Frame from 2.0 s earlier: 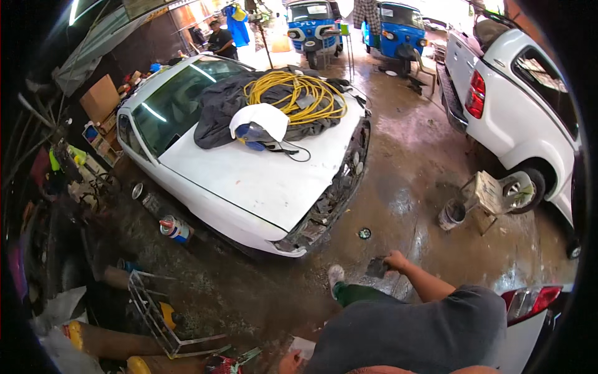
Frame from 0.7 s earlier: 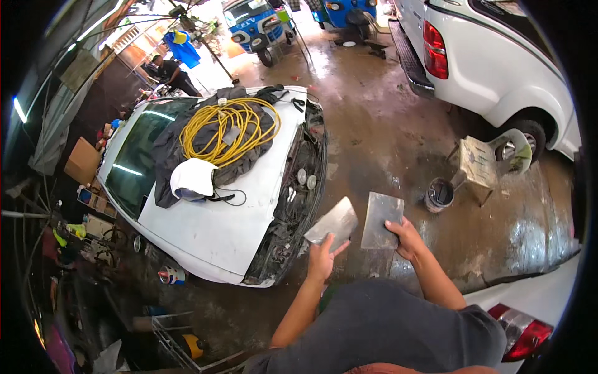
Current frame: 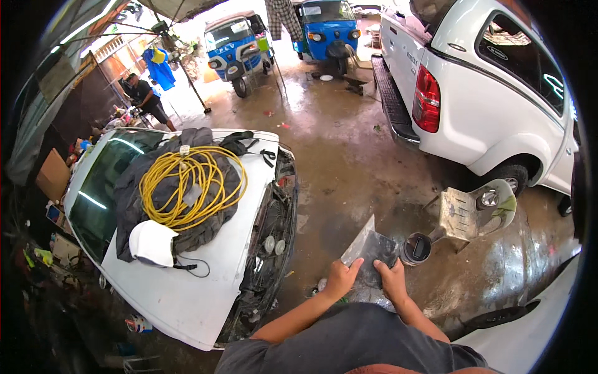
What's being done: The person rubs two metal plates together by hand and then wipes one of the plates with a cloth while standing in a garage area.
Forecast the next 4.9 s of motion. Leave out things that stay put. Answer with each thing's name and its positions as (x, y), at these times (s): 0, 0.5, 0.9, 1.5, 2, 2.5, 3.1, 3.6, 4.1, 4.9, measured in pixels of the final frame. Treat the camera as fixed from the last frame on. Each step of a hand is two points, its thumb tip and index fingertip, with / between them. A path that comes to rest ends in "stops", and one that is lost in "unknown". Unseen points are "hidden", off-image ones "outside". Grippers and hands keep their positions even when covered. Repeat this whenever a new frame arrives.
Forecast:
dark grey metal plate: (377, 258) (359, 203) (351, 166) (352, 121) (334, 105) (308, 92) (288, 70) (291, 64) (276, 65) (243, 71)
shiny silver metal plate: (359, 243) (343, 187) (341, 160) (335, 115) (325, 104) (288, 88) (283, 80) (280, 68) (267, 69) (239, 79)
left hand: (362, 259)/(359, 255) (347, 203)/(346, 203) (341, 173)/(342, 175) (342, 124)/(339, 120) (327, 111)/(330, 112) (287, 90)/(291, 91) (283, 76)/(284, 80) (285, 67)/(283, 68) (274, 67)/(272, 69) (244, 76)/(242, 77)
right hand: (378, 260)/(379, 250) (362, 203)/(362, 201) (356, 166)/(355, 167) (354, 120)/(354, 122) (335, 104)/(335, 105) (309, 89)/(309, 93) (290, 67)/(287, 70) (291, 62)/(291, 64) (276, 63)/(275, 64) (243, 70)/(242, 71)

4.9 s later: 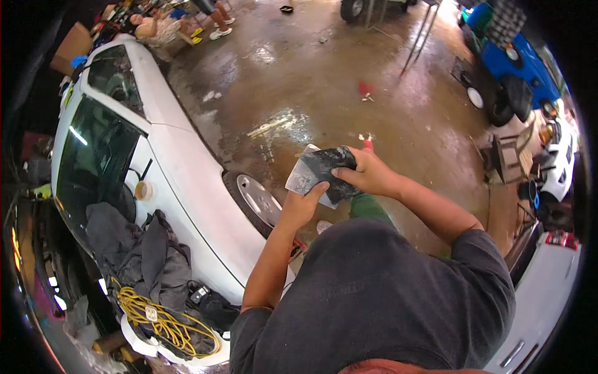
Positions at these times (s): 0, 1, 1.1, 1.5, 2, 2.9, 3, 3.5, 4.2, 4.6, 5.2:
dark grey metal plate: (333, 172) (335, 52) (328, 46) (280, 27) (242, 37) (215, 8) (216, 7) (214, 5) (177, 23) (169, 31) (165, 27)
shiny silver metal plate: (305, 176) (308, 57) (303, 50) (261, 40) (236, 52) (211, 21) (213, 20) (199, 12) (174, 33) (176, 37) (155, 36)
left hand: (327, 184)/(323, 169) (323, 61)/(314, 53) (317, 52)/(309, 45) (275, 37)/(270, 32) (242, 46)/(243, 46) (215, 16)/(214, 18) (217, 15)/(216, 16) (206, 9)/(200, 10) (175, 28)/(174, 30) (174, 35)/(174, 37) (161, 30)/(159, 34)
right hand: (336, 173)/(332, 162) (336, 48)/(333, 45) (329, 42)/(326, 39) (281, 25)/(278, 24) (244, 33)/(242, 33) (217, 5)/(213, 8) (218, 5)/(215, 7) (213, 3)/(213, 5) (177, 20)/(178, 21) (169, 28)/(170, 31) (164, 26)/(163, 29)

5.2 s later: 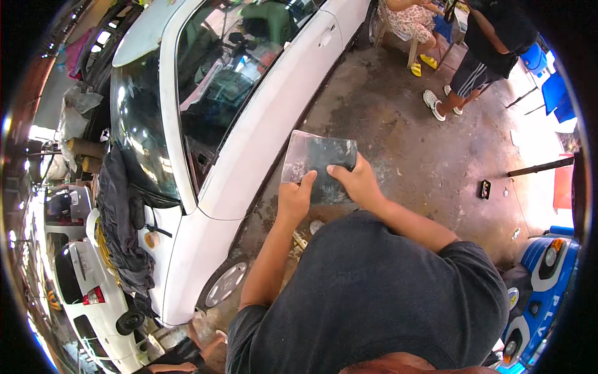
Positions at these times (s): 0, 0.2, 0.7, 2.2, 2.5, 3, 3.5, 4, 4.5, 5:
dark grey metal plate: (331, 169) (330, 167) (321, 165) (342, 151) (397, 192) (352, 162) (286, 181) (274, 174) (290, 170) (289, 176)
shiny silver metal plate: (297, 157) (299, 154) (296, 160) (311, 165) (283, 192) (307, 192) (311, 171) (359, 144) (293, 162) (291, 160)
left hand: (314, 171)/(309, 161) (312, 171)/(312, 169) (310, 172)/(312, 168) (289, 158)/(298, 157) (272, 187)/(274, 186) (302, 194)/(297, 181) (279, 192)/(281, 177) (280, 189)/(282, 172) (294, 179)/(296, 169) (295, 190)/(280, 166)
right hand: (332, 166)/(333, 154) (332, 165)/(331, 154) (327, 167)/(323, 158) (347, 154)/(340, 141) (389, 185)/(391, 179) (361, 156)/(356, 154) (331, 151)/(328, 146) (367, 132)/(363, 130) (301, 182)/(287, 166) (297, 188)/(280, 172)

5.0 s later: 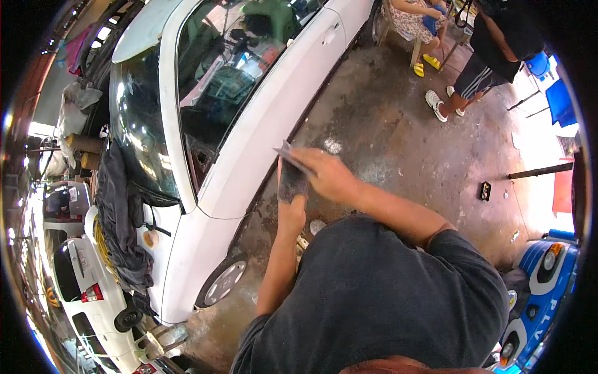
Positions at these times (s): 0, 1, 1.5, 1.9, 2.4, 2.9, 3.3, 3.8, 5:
dark grey metal plate: (292, 178) (275, 184) (291, 199) (304, 220) (287, 265) (276, 323) (271, 327) (294, 326) (283, 338)
shiny silver metal plate: (295, 162) (296, 194) (304, 197) (308, 177) (304, 242) (295, 311) (288, 321) (290, 320) (300, 327)
left hand: (299, 192)/(284, 167) (297, 194)/(278, 165) (309, 197)/(295, 179) (297, 222)/(295, 214) (292, 275)/(282, 258) (283, 323)/(277, 315) (278, 328)/(274, 320) (284, 323)/(284, 314) (291, 338)/(279, 328)
right hand: (301, 190)/(284, 174) (312, 194)/(288, 185) (311, 202)/(290, 188) (310, 185)/(297, 176) (296, 233)/(291, 234) (289, 310)/(291, 306) (284, 322)/(285, 316) (290, 322)/(286, 313) (295, 325)/(291, 321)

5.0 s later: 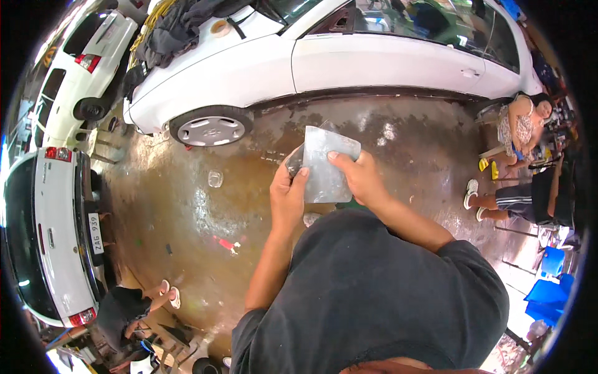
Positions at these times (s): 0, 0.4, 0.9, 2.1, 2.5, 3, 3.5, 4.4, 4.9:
dark grey metal plate: (295, 164) (301, 178) (319, 191) (325, 196) (275, 151) (293, 142) (319, 196) (301, 166) (326, 185)
shiny silver metal plate: (330, 165) (325, 165) (320, 172) (322, 168) (334, 160) (348, 150) (331, 164) (330, 180) (323, 168)
left hand: (306, 169)/(303, 150) (307, 169)/(309, 154) (312, 182)/(316, 179) (317, 184)/(318, 165) (266, 172)/(261, 149) (285, 174)/(276, 142) (298, 191)/(308, 172) (314, 179)/(312, 186) (320, 183)/(320, 174)
right hand: (334, 154)/(325, 153) (331, 160)/(326, 159) (329, 173)/(326, 168) (328, 169)/(320, 164) (370, 152)/(374, 146) (357, 136)/(339, 133) (333, 156)/(325, 153) (331, 174)/(327, 170) (333, 177)/(328, 170)

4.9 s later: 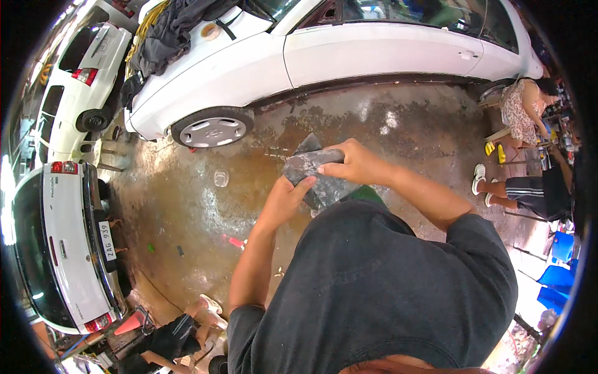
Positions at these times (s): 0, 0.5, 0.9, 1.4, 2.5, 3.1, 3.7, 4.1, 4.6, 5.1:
dark grey metal plate: (320, 180) (295, 155) (294, 161) (327, 185) (330, 186) (312, 178) (334, 186) (333, 108) (389, 82) (406, 39)
shiny silver metal plate: (314, 164) (333, 157) (328, 165) (322, 164) (331, 165) (343, 176) (342, 160) (360, 113) (397, 60) (424, 59)
left hand: (313, 179)/(314, 170) (307, 163)/(297, 146) (311, 168)/(307, 157) (323, 180)/(323, 165) (322, 176)/(320, 159) (326, 181)/(317, 159) (334, 173)/(334, 169) (349, 115)/(343, 102) (389, 71)/(384, 71) (414, 52)/(410, 49)
right hand: (324, 171)/(319, 165) (332, 150)/(326, 142) (329, 156)/(323, 151) (332, 167)/(328, 160) (341, 170)/(338, 165) (345, 165)/(339, 160) (351, 165)/(346, 160) (362, 105)/(355, 105) (404, 63)/(395, 62) (428, 54)/(423, 53)

